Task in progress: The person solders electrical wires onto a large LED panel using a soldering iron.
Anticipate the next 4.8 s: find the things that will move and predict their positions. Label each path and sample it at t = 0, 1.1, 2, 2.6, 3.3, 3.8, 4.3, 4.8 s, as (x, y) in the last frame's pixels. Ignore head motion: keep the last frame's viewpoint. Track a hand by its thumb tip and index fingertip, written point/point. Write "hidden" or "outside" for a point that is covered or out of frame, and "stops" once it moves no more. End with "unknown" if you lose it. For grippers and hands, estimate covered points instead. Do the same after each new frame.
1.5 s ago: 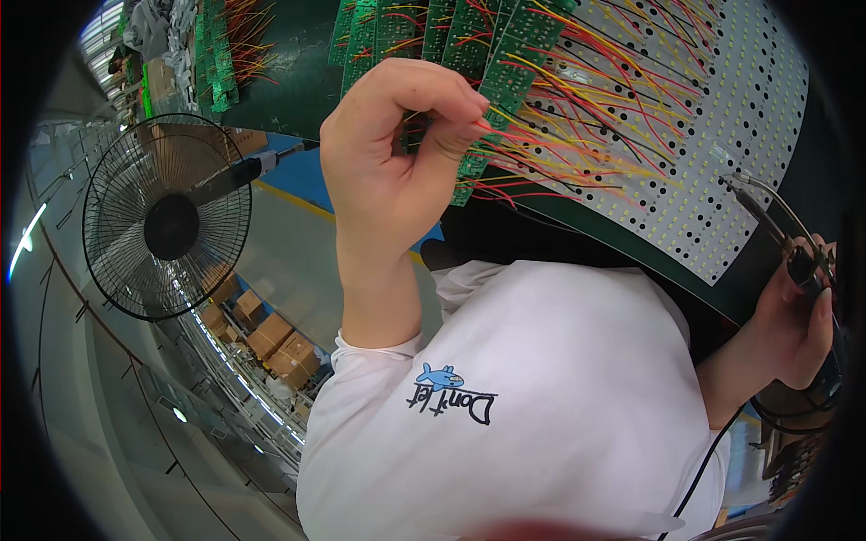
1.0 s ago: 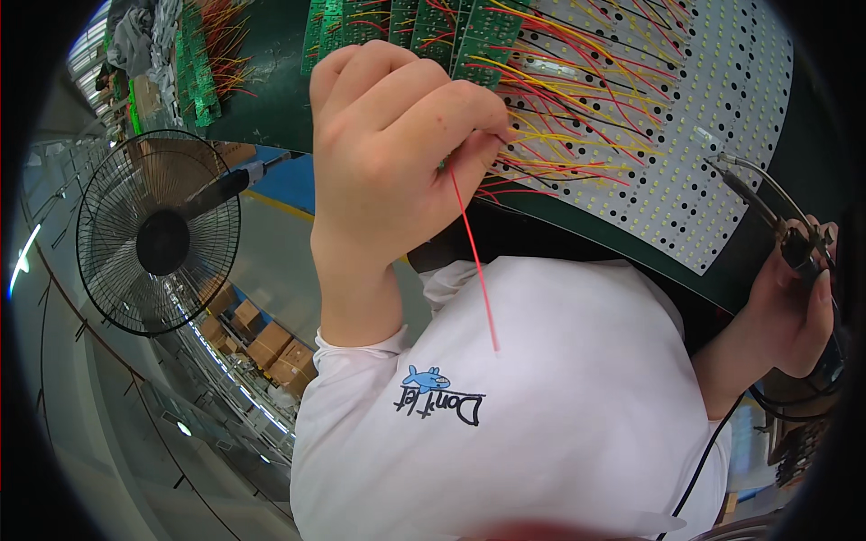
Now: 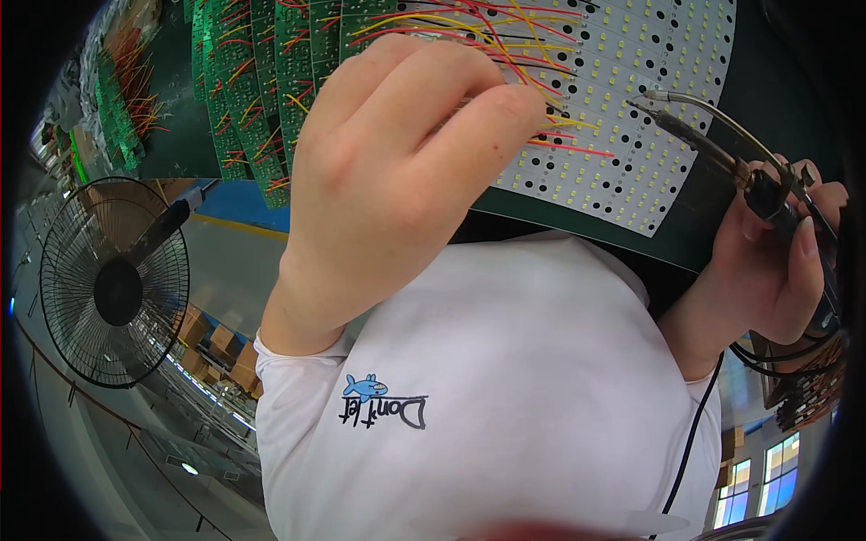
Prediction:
soldering iron with solder feed tube: (762, 192) (717, 213) (705, 199) (739, 210) (730, 218) (735, 221) (719, 218) (705, 213)
left hand: (468, 116)/(517, 103) (454, 126)/(485, 107) (471, 129)/(507, 105) (490, 125)/(517, 100) (495, 171)/(511, 141) (487, 151)/(482, 144) (481, 160)/(481, 143) (491, 157)/(497, 133)
right hand: (796, 240)/(810, 234) (750, 232)/(770, 222) (736, 221)/(760, 209) (768, 235)/(784, 216) (751, 236)/(769, 234) (768, 242)/(780, 237) (748, 240)/(772, 229) (730, 244)/(762, 214)

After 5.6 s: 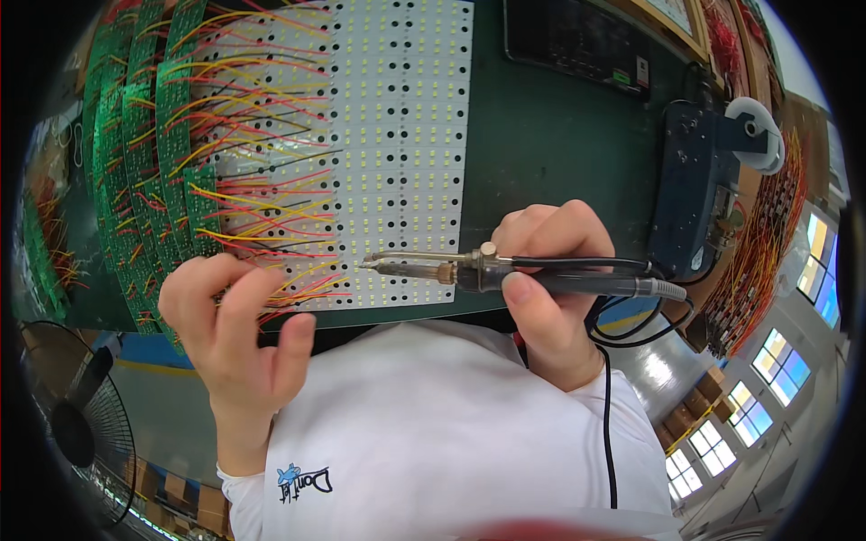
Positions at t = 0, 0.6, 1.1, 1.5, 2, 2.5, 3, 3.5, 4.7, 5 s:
soldering iron with solder feed tube: (490, 273) (488, 270) (504, 263) (536, 233) (554, 219) (559, 212) (553, 219) (555, 213) (547, 218) (535, 225)
green circuit board strip with colored wires: (207, 241) (209, 235) (214, 254) (206, 258) (187, 250) (192, 277) (200, 272) stops
left hand: (294, 295)/(268, 280) (200, 250)/(182, 257) (207, 265)/(191, 270) (210, 276)/(183, 252) (181, 248)/(163, 229) (202, 316)/(194, 307) (207, 302)/(204, 301) (210, 298)/(220, 304) (221, 299)/(221, 303) (247, 305)/(259, 315)
right hand: (505, 278)/(532, 262) (507, 277)/(533, 265) (532, 268)/(555, 251) (580, 241)/(580, 236) (600, 235)/(584, 207) (613, 236)/(574, 195) (604, 248)/(578, 202) (605, 239)/(575, 203) (595, 242)/(581, 207) (585, 253)/(591, 233)

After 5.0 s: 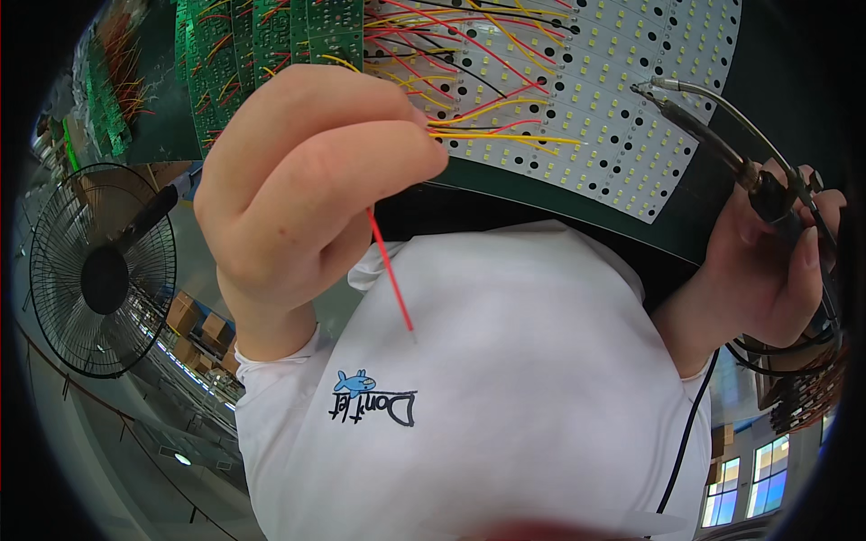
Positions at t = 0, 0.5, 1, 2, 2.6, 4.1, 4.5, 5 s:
soldering iron with solder feed tube: (769, 193) (767, 207) (762, 213) (710, 219) (695, 210) (715, 240) (699, 231) (693, 224)
left hand: (378, 125)/(403, 136) (401, 136)/(451, 127) (433, 134)/(456, 116) (497, 124)/(510, 111) (492, 121)/(503, 107) (496, 149)/(472, 139) (499, 144)/(480, 134) (491, 139)/(476, 131)
right hand: (802, 257)/(814, 240) (799, 251)/(813, 247) (795, 261)/(804, 251) (735, 267)/(763, 243) (719, 258)/(751, 227) (739, 290)/(765, 266) (723, 282)/(755, 250) (717, 264)/(752, 243)

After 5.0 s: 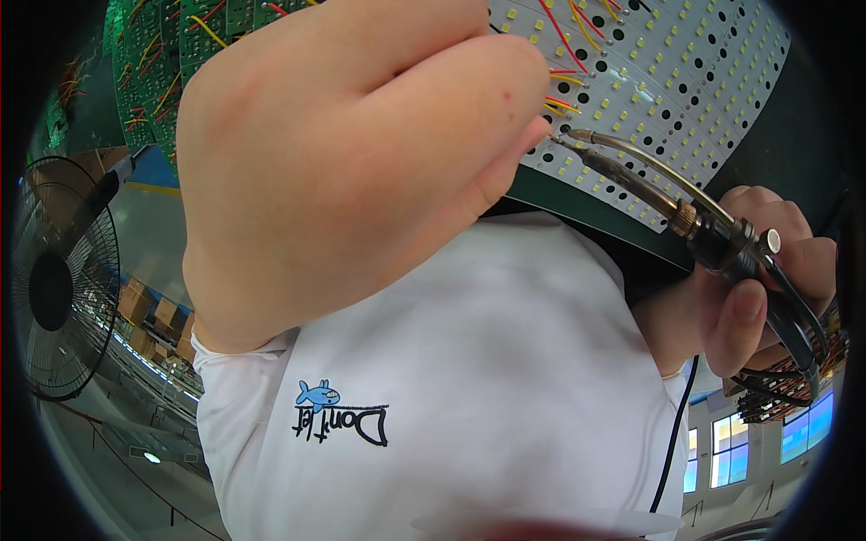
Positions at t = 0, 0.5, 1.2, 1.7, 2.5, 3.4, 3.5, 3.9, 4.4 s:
soldering iron with solder feed tube: (720, 242) (694, 230) (722, 230) (727, 214) (732, 220) (737, 218) (737, 219) (716, 242) (724, 248)
left hand: (525, 119)/(518, 106) (495, 126)/(487, 106) (336, 144)/(318, 107) (342, 135)/(336, 99) (425, 185)/(402, 144) (395, 132)/(400, 131) (400, 138)/(408, 137) (455, 120)/(456, 119) (471, 120)/(470, 116)
right hand: (744, 289)/(771, 269) (704, 252)/(728, 247) (749, 265)/(759, 249) (745, 262)/(752, 248) (753, 260)/(766, 245) (763, 274)/(776, 273) (760, 271)/(776, 272) (736, 280)/(759, 267) (743, 298)/(769, 275)

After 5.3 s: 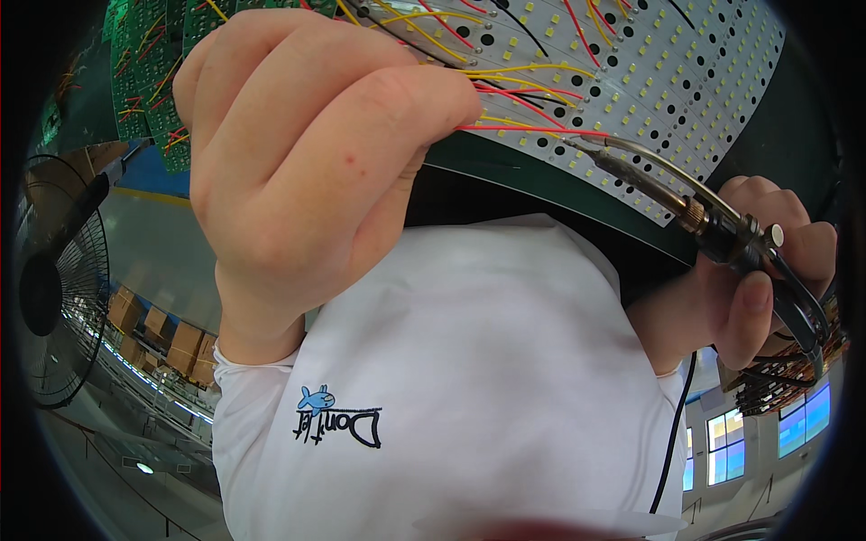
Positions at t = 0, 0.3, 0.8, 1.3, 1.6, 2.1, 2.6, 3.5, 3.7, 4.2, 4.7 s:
soldering iron with solder feed tube: (727, 237) (746, 244) (749, 244) (744, 255) (732, 253) (721, 251) (721, 247) (749, 238) (747, 232) stops
left hand: (456, 104)/(461, 98) (489, 175)/(441, 115) (499, 148)/(503, 118) (478, 187)/(463, 173) (497, 168)/(508, 155) (484, 159)/(498, 140) (489, 160)/(504, 142) (260, 175)/(162, 156) (201, 235)/(100, 166) (214, 263)/(112, 207) (285, 257)/(204, 250)
right hand: (752, 282)/(777, 265) (768, 295)/(787, 276) (771, 302)/(787, 278) (765, 305)/(784, 287) (757, 303)/(780, 282) (739, 308)/(772, 275) (741, 305)/(773, 274) (773, 287)/(784, 264) (770, 280)/(779, 258) stops

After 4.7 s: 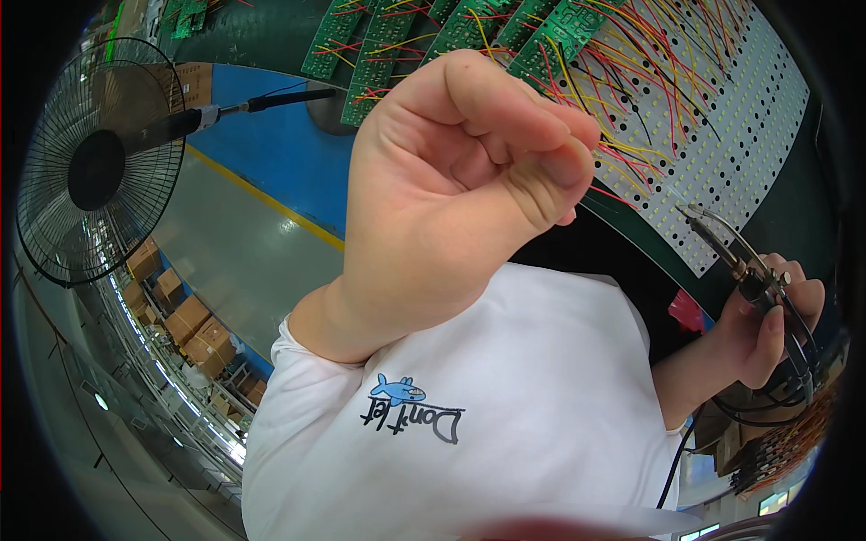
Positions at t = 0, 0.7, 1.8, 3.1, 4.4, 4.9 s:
soldering iron with solder feed tube: (758, 284) (749, 281) (779, 245) (790, 237) (786, 271) (788, 247)
left hand: (579, 171)/(535, 147) (540, 280)/(507, 252) (421, 167)/(405, 178) (462, 127)/(446, 141) (437, 161)/(429, 129) (428, 179)/(430, 154)
right hand: (775, 316)/(780, 305) (759, 290)/(764, 296) (787, 262)/(784, 269) (792, 238)/(797, 246) (795, 293)/(792, 301) (791, 273)/(791, 281)

